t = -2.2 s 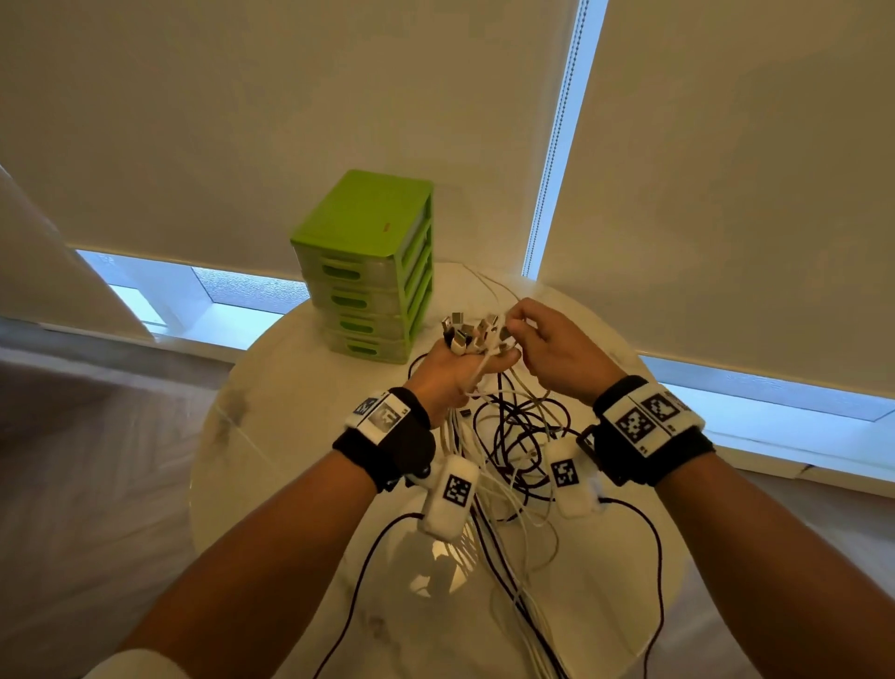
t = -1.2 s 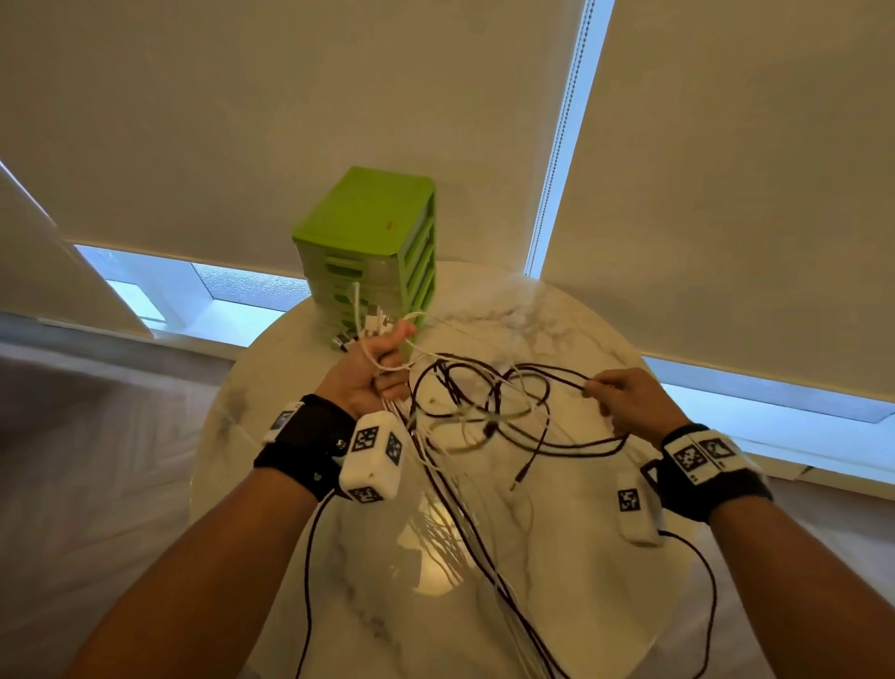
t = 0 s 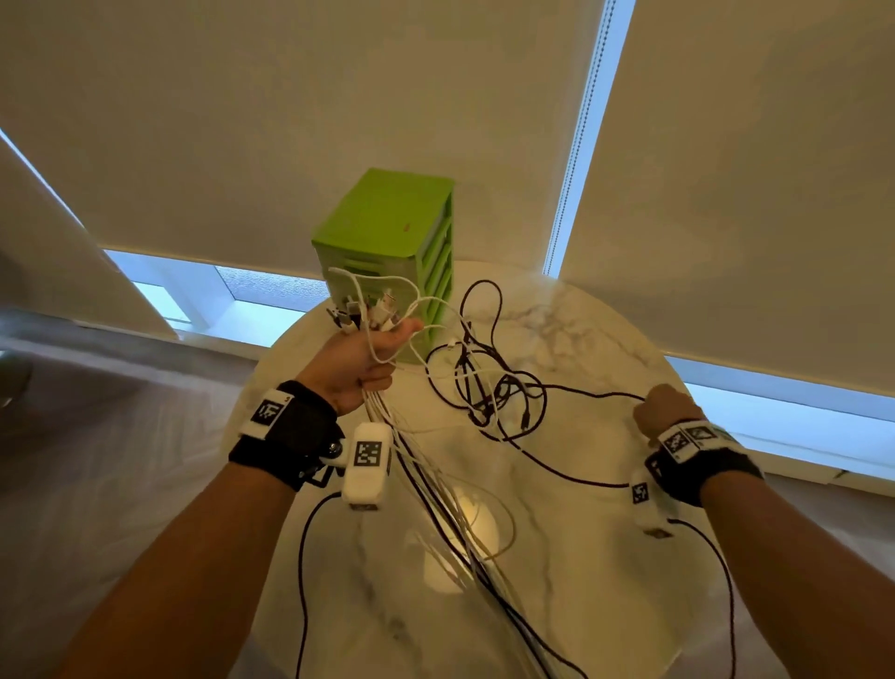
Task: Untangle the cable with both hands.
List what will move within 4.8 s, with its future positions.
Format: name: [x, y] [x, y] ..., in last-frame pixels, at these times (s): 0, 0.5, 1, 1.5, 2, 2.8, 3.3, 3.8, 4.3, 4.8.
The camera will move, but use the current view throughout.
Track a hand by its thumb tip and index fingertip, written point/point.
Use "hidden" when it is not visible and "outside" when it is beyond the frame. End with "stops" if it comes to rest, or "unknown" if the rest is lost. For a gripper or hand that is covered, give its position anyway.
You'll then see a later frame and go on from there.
bundle of white and black USB cables: [406, 451] [398, 446] [394, 437] [404, 425] [373, 431] [403, 427] [366, 423] [398, 426] [381, 429] [366, 421]
tangled black cables: [492, 388] [491, 403] [526, 388] [489, 421] [496, 385] [473, 376] [493, 391] [456, 391] [456, 391] [469, 390]
single white cable: [417, 315] [418, 325] [420, 311] [437, 287] [392, 306] [415, 297] [373, 305] [398, 282] [405, 273] [379, 280]
left hand: [409, 327]/[418, 331] [397, 329]/[409, 327] [396, 310]/[401, 312] [432, 332]/[431, 320] [385, 319]/[384, 322] [399, 317]/[422, 304] [335, 278]/[344, 280] [394, 304]/[408, 296] [401, 325]/[421, 316] [364, 300]/[370, 298]
right hand: [640, 411]/[650, 400] [515, 363]/[520, 382] [621, 337]/[614, 364] [526, 359]/[511, 321] [573, 363]/[581, 386] [463, 412]/[461, 399] [606, 408]/[601, 420] [480, 342]/[477, 325] [480, 318]/[440, 287] [584, 349]/[598, 380]

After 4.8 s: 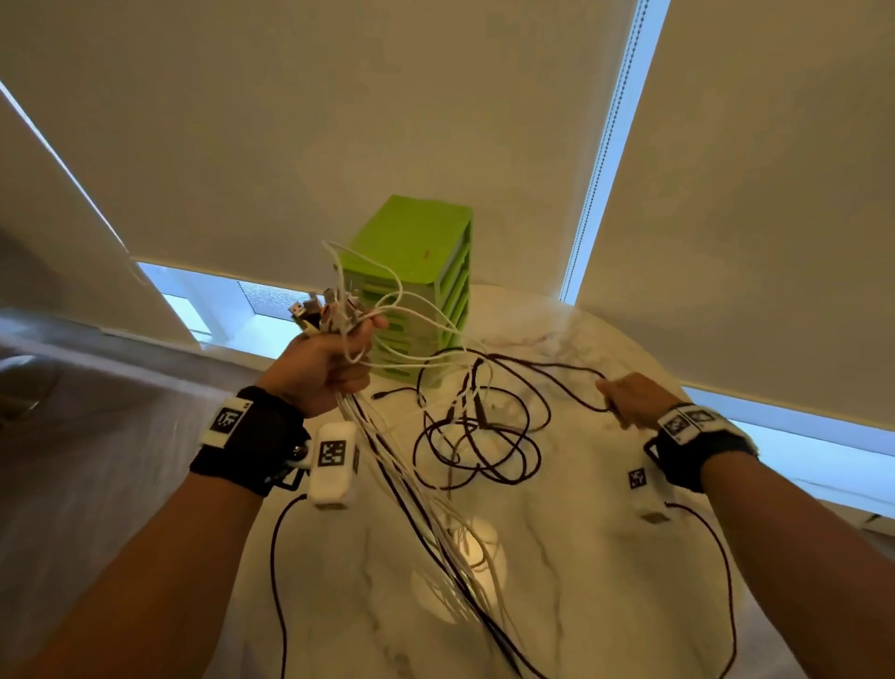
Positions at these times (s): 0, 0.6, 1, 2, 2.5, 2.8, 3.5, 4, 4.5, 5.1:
bundle of white and black USB cables: [380, 451] [407, 428] [377, 428] [379, 428] [420, 417] [387, 427] [403, 428] [397, 435] [384, 429] [432, 443]
tangled black cables: [482, 420] [484, 414] [515, 418] [498, 434] [488, 435] [498, 456] [517, 461] [483, 459] [494, 465] [530, 467]
single white cable: [399, 311] [424, 283] [398, 308] [394, 299] [432, 281] [406, 307] [428, 297] [412, 298] [399, 285] [573, 315]
left hand: [383, 330]/[389, 328] [396, 295]/[414, 297] [353, 296]/[371, 287] [348, 284]/[361, 284] [397, 274]/[408, 277] [362, 286]/[376, 286] [388, 292]/[405, 295] [379, 295]/[392, 298] [371, 281]/[381, 285] [456, 318]/[479, 314]
right hand: [600, 381]/[615, 414] [579, 371]/[589, 357] [591, 371]/[587, 394] [617, 420]/[614, 431] [492, 357]/[489, 340] [577, 386]/[571, 400] [548, 359]/[545, 375] [588, 419]/[600, 378] [614, 409]/[620, 423] [623, 289]/[610, 298]

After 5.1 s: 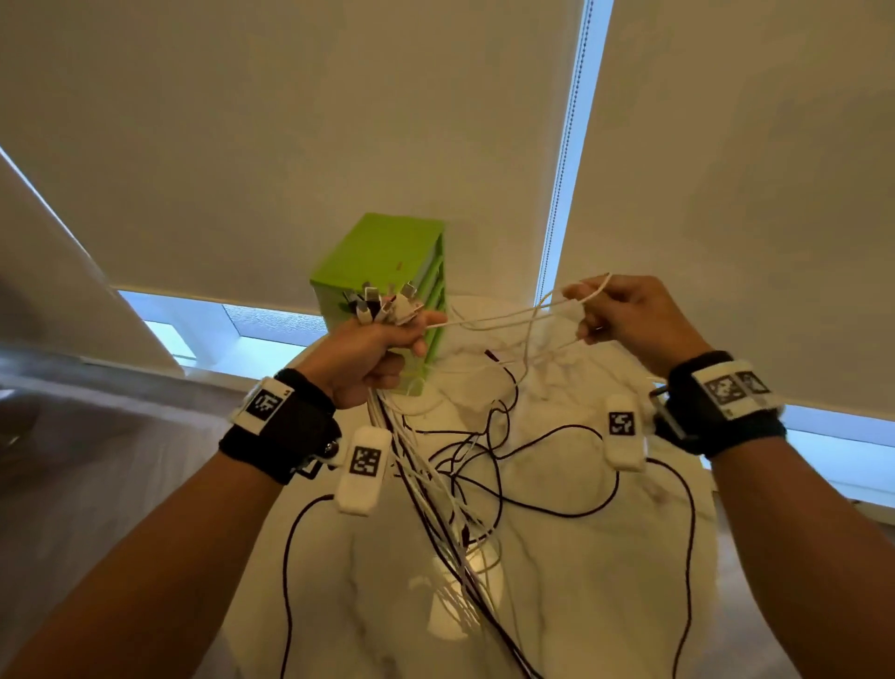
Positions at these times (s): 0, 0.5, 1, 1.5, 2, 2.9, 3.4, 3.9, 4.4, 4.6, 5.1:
bundle of white and black USB cables: [403, 441] [386, 430] [376, 422] [470, 444] [425, 478] [360, 479] [491, 489] [519, 511] [526, 533] [532, 509] [494, 525]
single white cable: [529, 314] [635, 337] [472, 373] [624, 311] [555, 533] [535, 374] [725, 423] [712, 497] [726, 406] [693, 492] [680, 317]
left hand: [421, 322]/[442, 317] [338, 291]/[358, 292] [340, 260]/[374, 270] [506, 363]/[514, 355] [452, 377]/[456, 398] [415, 393]/[394, 403] [537, 432]/[531, 424] [599, 422]/[580, 408] [604, 461]/[587, 452] [601, 437]/[597, 439] [565, 468]/[557, 466]
right hand: [574, 288]/[562, 296] [692, 307]/[691, 294] [542, 399]/[544, 419] [531, 288]/[518, 309] [475, 448]/[466, 404] [600, 367]/[609, 377] [794, 287]/[772, 311] [758, 417]/[742, 359] [735, 350]/[715, 353] [731, 362]/[734, 313] [754, 293]/[719, 302]

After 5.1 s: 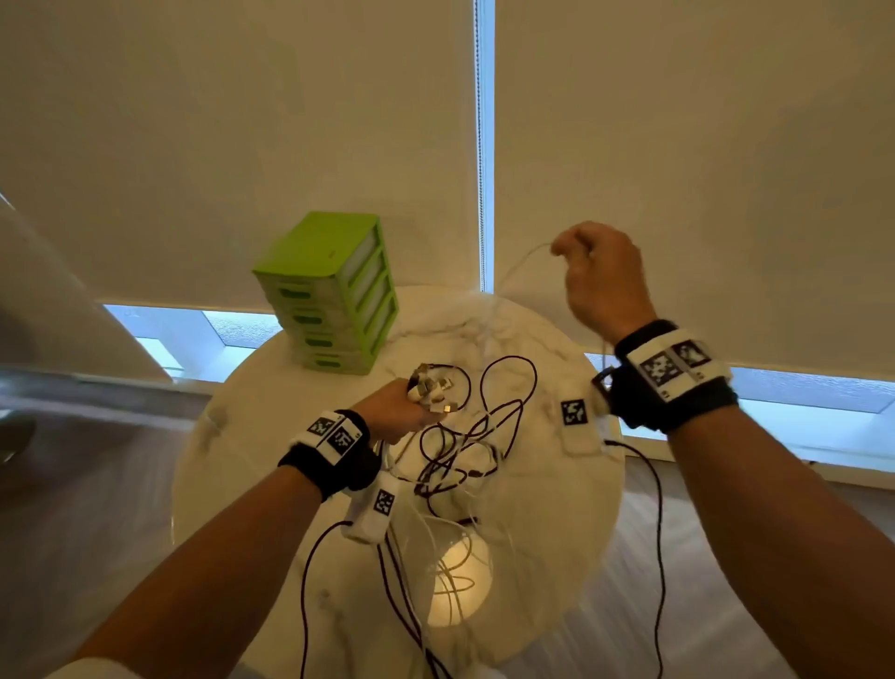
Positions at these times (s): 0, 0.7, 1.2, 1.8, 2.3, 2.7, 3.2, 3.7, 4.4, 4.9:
bundle of white and black USB cables: [392, 455] [483, 450] [534, 460] [468, 530] [475, 553] [467, 525] [455, 500] [619, 453] [623, 374] [714, 404]
single white cable: [524, 266] [681, 536] [616, 528] [547, 514] [554, 523] [647, 527] [665, 555] hidden hidden hidden
left hand: [452, 405]/[448, 405] [535, 350]/[559, 359] [583, 345]/[604, 356] [503, 473]/[515, 484] [508, 536]/[508, 542] [496, 457]/[499, 478] [480, 400]/[473, 405] [625, 339]/[645, 369] [607, 197]/[634, 218] [776, 262]/[786, 310]
right hand: [569, 239]/[548, 250] [689, 368]/[698, 345] [613, 523]/[590, 541] [542, 551]/[530, 526] [552, 549]/[560, 515] [684, 543]/[680, 523] [744, 535]/[728, 528] [586, 506]/[595, 524] [692, 558]/[698, 536] [644, 434]/[662, 455]

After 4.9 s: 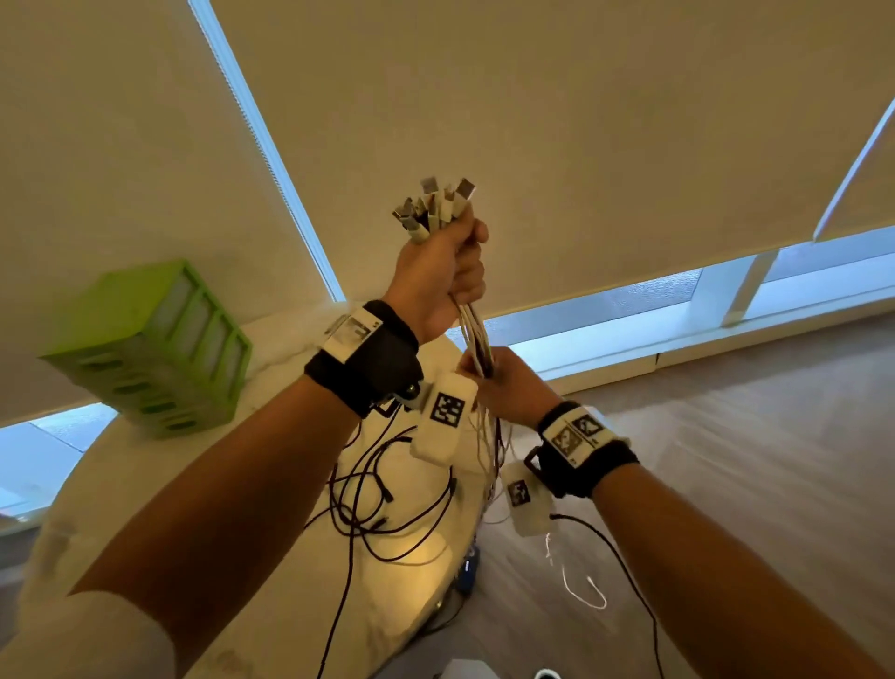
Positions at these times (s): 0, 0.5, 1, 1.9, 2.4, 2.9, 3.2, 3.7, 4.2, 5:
bundle of white and black USB cables: [473, 333] [425, 318] [505, 356] [473, 267] [484, 264] [545, 366] [536, 393] [486, 342] [461, 319] [487, 354]
left hand: [466, 207]/[478, 242] [376, 164]/[389, 186] [527, 391]/[518, 362] [450, 197]/[447, 209] [455, 179]/[440, 190] [556, 378]/[536, 373] [566, 373]/[544, 372] [506, 314]/[495, 316] [451, 285]/[458, 290] [508, 347]/[508, 334]
right hand: [441, 378]/[463, 389] [504, 448]/[530, 462] [504, 386]/[489, 369] [549, 453]/[573, 466] [582, 463]/[599, 474] [554, 395]/[563, 422] [535, 388]/[533, 405] [557, 376]/[549, 399] [581, 358]/[578, 370] [519, 316]/[507, 335]

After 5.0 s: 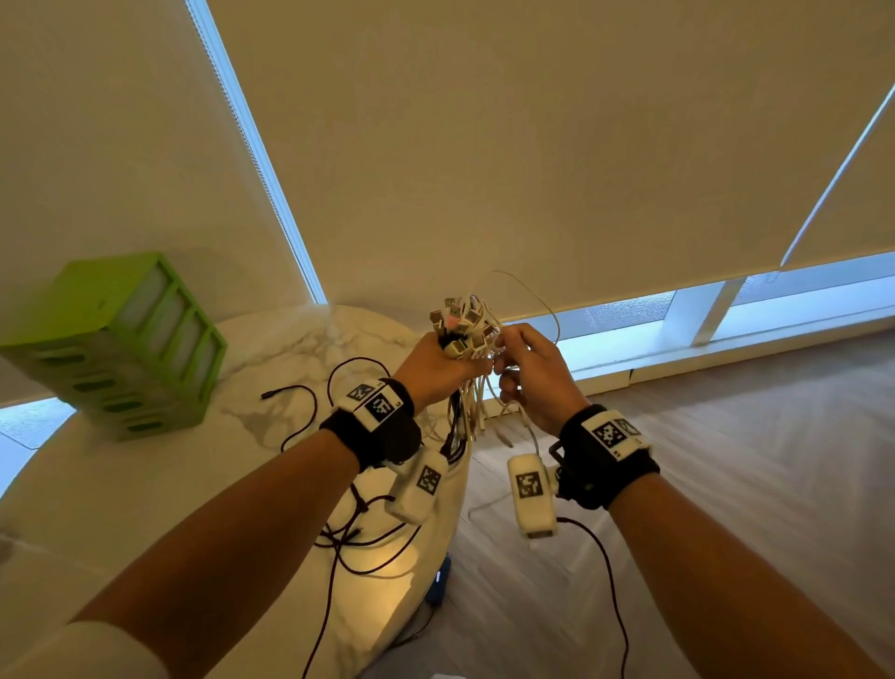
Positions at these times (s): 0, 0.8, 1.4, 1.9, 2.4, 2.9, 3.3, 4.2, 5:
bundle of white and black USB cables: [471, 367] [438, 355] [428, 350] [353, 330] [376, 322] [369, 319] [350, 320] [367, 326] [386, 320]
left hand: [492, 361]/[493, 348] [448, 339]/[443, 339] [437, 339]/[435, 332] [362, 305]/[350, 288] [386, 291]/[376, 274] [379, 284]/[367, 261] [361, 291]/[351, 268] [376, 295]/[367, 284] [402, 296]/[396, 280]
right hand: [504, 331]/[492, 348] [517, 400]/[517, 403] [527, 341]/[513, 347] [579, 361]/[574, 366] [481, 385]/[503, 384] [421, 438]/[422, 436] [530, 375]/[526, 367] [463, 365]/[470, 383] [554, 381]/[547, 391]

